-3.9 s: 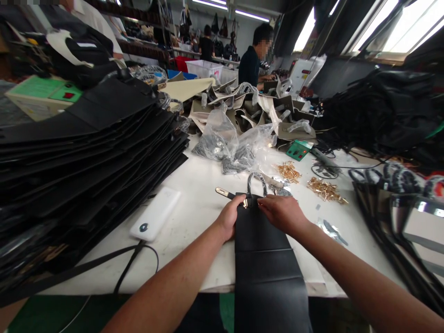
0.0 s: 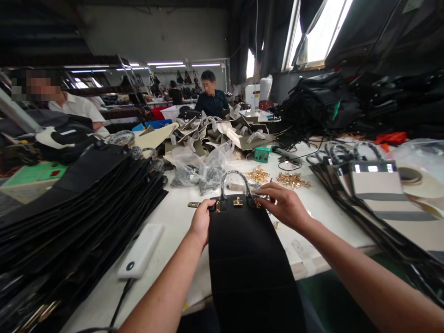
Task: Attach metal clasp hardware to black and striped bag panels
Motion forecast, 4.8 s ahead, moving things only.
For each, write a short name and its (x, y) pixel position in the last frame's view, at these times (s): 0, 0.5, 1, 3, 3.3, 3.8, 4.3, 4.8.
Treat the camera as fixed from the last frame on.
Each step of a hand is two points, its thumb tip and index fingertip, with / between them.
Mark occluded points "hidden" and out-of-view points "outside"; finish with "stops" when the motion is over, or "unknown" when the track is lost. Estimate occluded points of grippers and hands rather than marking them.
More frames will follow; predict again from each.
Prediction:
black bag panel with striped lining: (250, 264) (253, 246) (250, 246) (250, 249) (252, 250) (247, 245) (249, 251) (250, 282)
small gold metal clasp: (258, 204) hidden hidden hidden hidden (238, 206) (242, 210) (248, 216)
right hand: (259, 199)/(253, 195) (251, 203)/(244, 198) (247, 204)/(243, 206) (241, 209)/(239, 213) (242, 209)/(240, 213) (241, 206)/(239, 206) (242, 206)/(237, 202) (269, 212)/(268, 193)

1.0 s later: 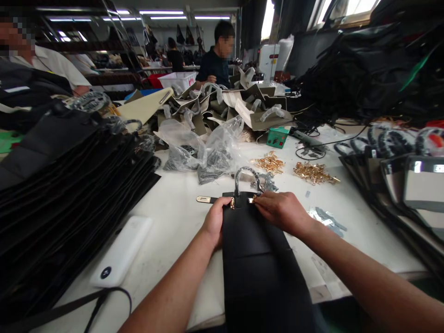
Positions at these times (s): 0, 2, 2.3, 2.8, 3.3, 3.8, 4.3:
black bag panel with striped lining: (259, 262) (259, 265) (260, 264) (255, 260) (257, 269) outside hidden
small gold metal clasp: hidden hidden hidden (246, 205) (254, 219) (274, 251) hidden
right hand: (258, 205)/(252, 204) (249, 209)/(246, 214) (249, 208)/(247, 213) (250, 207)/(246, 205) (251, 207)/(244, 200) (316, 251)/(322, 219) unknown

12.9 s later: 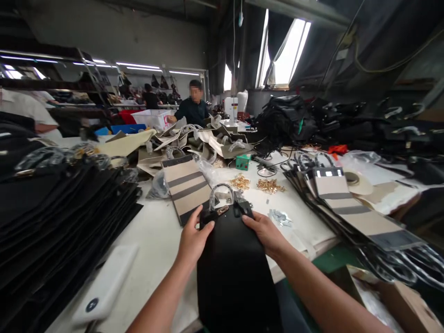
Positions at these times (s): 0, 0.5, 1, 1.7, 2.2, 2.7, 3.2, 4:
black bag panel with striped lining: (234, 273) (235, 252) (236, 242) (233, 254) (228, 263) (224, 262) stops
small gold metal clasp: hidden hidden (247, 187) (225, 214) (222, 221) (224, 223) stops
left hand: (215, 221)/(203, 209) (214, 218)/(206, 220) (203, 218)/(202, 215) (207, 217)/(213, 221) (211, 218)/(216, 222) (211, 218)/(216, 223) (211, 218)/(216, 224) (211, 218)/(214, 232)
right hand: (242, 217)/(240, 220) (236, 207)/(240, 213) (246, 189)/(246, 189) (225, 208)/(227, 211) (220, 223)/(224, 223) (223, 226)/(224, 221) (224, 228)/(227, 225) (222, 229)/(222, 225)

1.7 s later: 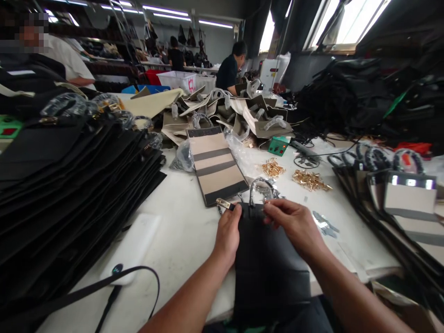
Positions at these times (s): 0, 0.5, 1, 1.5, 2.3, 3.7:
black bag panel with striped lining: (269, 259) (264, 269) (259, 267) (258, 268) (258, 268) (262, 269)
small gold metal clasp: (264, 208) (257, 214) (258, 216) (260, 222) (257, 220) (258, 218)
left hand: (239, 205)/(243, 210) (244, 208)/(248, 212) (245, 209)/(249, 214) (245, 209)/(249, 216) (246, 209)/(246, 225) (246, 208)/(244, 227)
right hand: (268, 203)/(266, 204) (255, 216)/(257, 216) (258, 221)/(259, 214) (259, 224)/(262, 219) (255, 224)/(255, 218) (255, 220)/(257, 217)

